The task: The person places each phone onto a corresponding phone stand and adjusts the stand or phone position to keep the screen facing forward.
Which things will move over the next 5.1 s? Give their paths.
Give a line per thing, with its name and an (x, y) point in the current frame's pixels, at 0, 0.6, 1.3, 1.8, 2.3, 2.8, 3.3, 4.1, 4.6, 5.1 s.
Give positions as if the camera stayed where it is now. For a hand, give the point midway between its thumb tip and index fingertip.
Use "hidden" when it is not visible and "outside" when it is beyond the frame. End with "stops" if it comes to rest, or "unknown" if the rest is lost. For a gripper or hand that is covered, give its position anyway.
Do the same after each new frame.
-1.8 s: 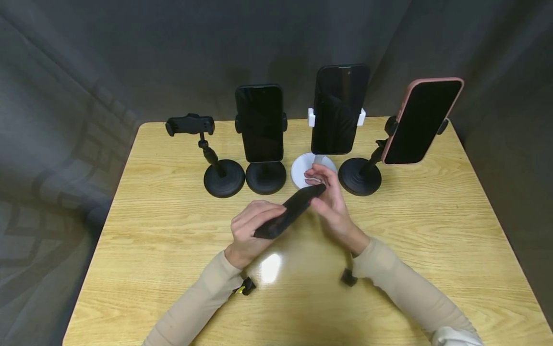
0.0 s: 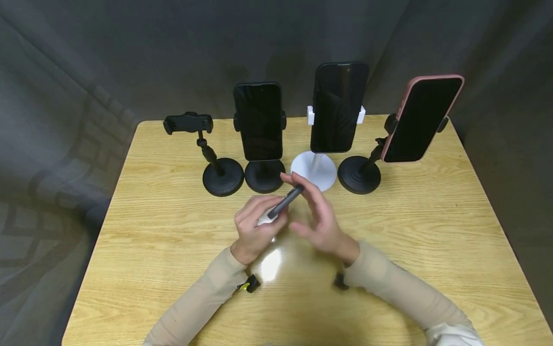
black smartphone: (284, 204) (291, 203) (294, 205) (297, 207) (299, 211) (300, 215) (301, 215) (301, 214) (304, 214) (305, 219)
left hand: (287, 202) (294, 204) (298, 209) (301, 210) (300, 216) (298, 225) (299, 227) (299, 227) (286, 222) (243, 200)
right hand: (294, 196) (292, 200) (290, 200) (293, 200) (297, 205) (300, 211) stops

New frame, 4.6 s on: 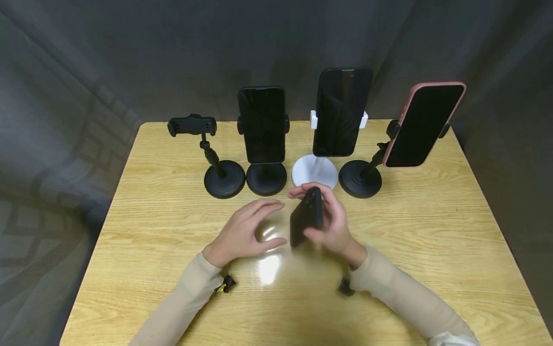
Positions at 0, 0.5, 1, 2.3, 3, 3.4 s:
black smartphone: (306, 217) (307, 222) (304, 225) (297, 224) (270, 203) (241, 182)
left hand: (287, 224) (246, 202) (209, 168) (172, 117) stops
right hand: (304, 207) (305, 211) (303, 214) (291, 215) (259, 195) (228, 178)

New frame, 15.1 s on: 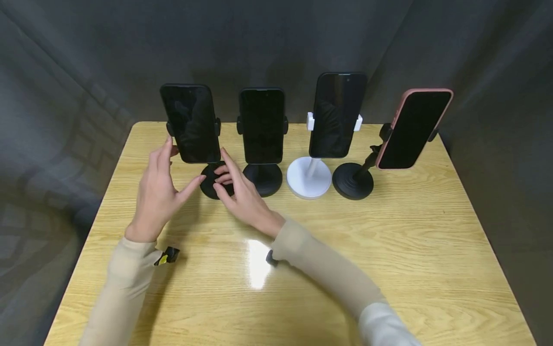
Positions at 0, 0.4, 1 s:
left hand: (187, 158) (192, 173) (197, 187)
right hand: (218, 167) (225, 180) (249, 197)

